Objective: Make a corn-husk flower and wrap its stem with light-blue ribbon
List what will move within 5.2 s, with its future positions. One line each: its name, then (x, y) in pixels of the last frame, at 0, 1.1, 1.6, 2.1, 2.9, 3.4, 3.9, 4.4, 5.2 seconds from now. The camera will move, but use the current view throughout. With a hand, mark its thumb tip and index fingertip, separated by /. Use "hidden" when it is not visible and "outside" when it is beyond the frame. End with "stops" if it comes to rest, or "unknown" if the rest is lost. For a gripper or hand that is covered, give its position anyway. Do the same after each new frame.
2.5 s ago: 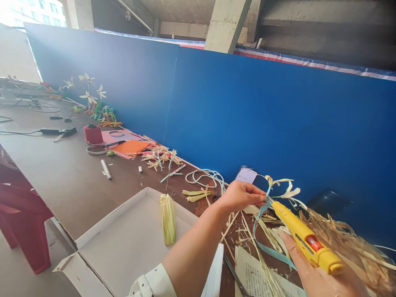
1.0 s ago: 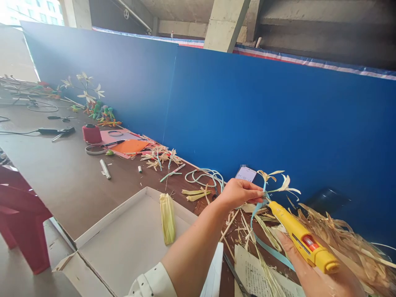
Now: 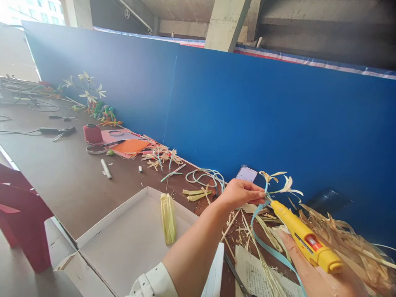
yellow hot glue gun: (304, 238) hidden hidden outside outside hidden hidden hidden hidden

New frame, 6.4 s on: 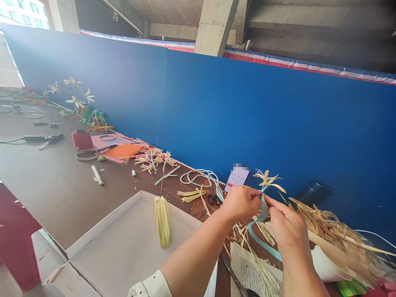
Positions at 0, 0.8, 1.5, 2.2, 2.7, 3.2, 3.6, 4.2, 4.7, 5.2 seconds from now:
corn-husk flower: (266, 182) (265, 183) (268, 183) (273, 182) (278, 185) (284, 186) (286, 187) (279, 186) (278, 186) (282, 189)
light-blue ribbon: (252, 233) (251, 233) (254, 236) (256, 234) (250, 239) (253, 240) (249, 235) (246, 244) (243, 244) (247, 246)
left hand: (258, 196)/(263, 199) (262, 201)/(261, 206) (260, 198)/(265, 199) (261, 198)/(266, 197) (269, 202)/(271, 197) (266, 203)/(264, 191) (270, 198)/(264, 188) (273, 199)/(272, 201) (273, 199)/(270, 202) (271, 201)/(267, 206)
right hand: (272, 207)/(262, 197) (267, 208)/(261, 197) (270, 208)/(261, 199) (265, 195)/(267, 195) (271, 200)/(270, 196) (273, 202)/(274, 201) (278, 203)/(277, 201) (275, 204)/(274, 201) (271, 203)/(272, 203) (274, 206)/(274, 204)

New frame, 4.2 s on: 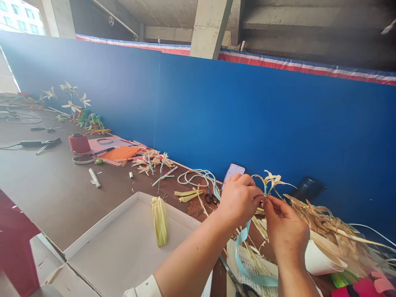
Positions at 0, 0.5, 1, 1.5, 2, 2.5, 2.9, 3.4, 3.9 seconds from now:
left hand: (264, 195)/(264, 197) (264, 195)/(262, 198) (262, 197)/(260, 202) (261, 197)/(259, 202) (262, 198)/(259, 201) (264, 200)/(261, 203) (261, 201)/(261, 203) (262, 198)/(259, 198) (257, 201)/(263, 200)
right hand: (266, 200)/(267, 197) (263, 199)/(265, 199) (266, 201)/(266, 200) (268, 204)/(268, 200) (270, 205)/(270, 199) (268, 207)/(267, 198) (266, 206)/(266, 197) (270, 207)/(270, 202) (269, 208)/(270, 203)

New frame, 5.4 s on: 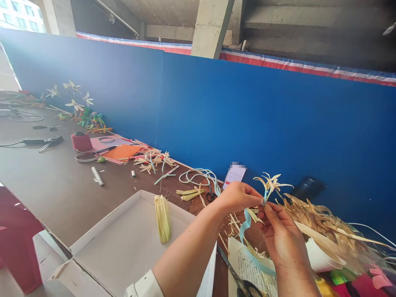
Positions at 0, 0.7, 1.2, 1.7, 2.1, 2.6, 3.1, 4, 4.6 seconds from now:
corn-husk flower: (270, 186) (276, 188) (278, 188) (281, 189) (282, 192) (278, 192) (277, 193) (291, 197) (285, 195)
light-blue ribbon: (243, 232) (253, 216) (262, 251) (256, 243) (256, 244) (254, 244) (255, 245) (254, 242) (253, 242)
left hand: (264, 202)/(261, 201) (268, 203)/(266, 201) (270, 204)/(266, 202) (272, 206)/(270, 203) (273, 210)/(270, 206) (268, 206)/(266, 206) (268, 209)/(264, 207) (278, 209)/(271, 207) (278, 205)/(265, 208)
right hand: (267, 207)/(267, 203) (268, 208)/(268, 206) (270, 208)/(269, 204) (270, 211)/(270, 206) (271, 215)/(269, 210) (271, 210)/(273, 204) (270, 210)/(270, 207) (283, 214)/(283, 210) (279, 213)/(278, 206)

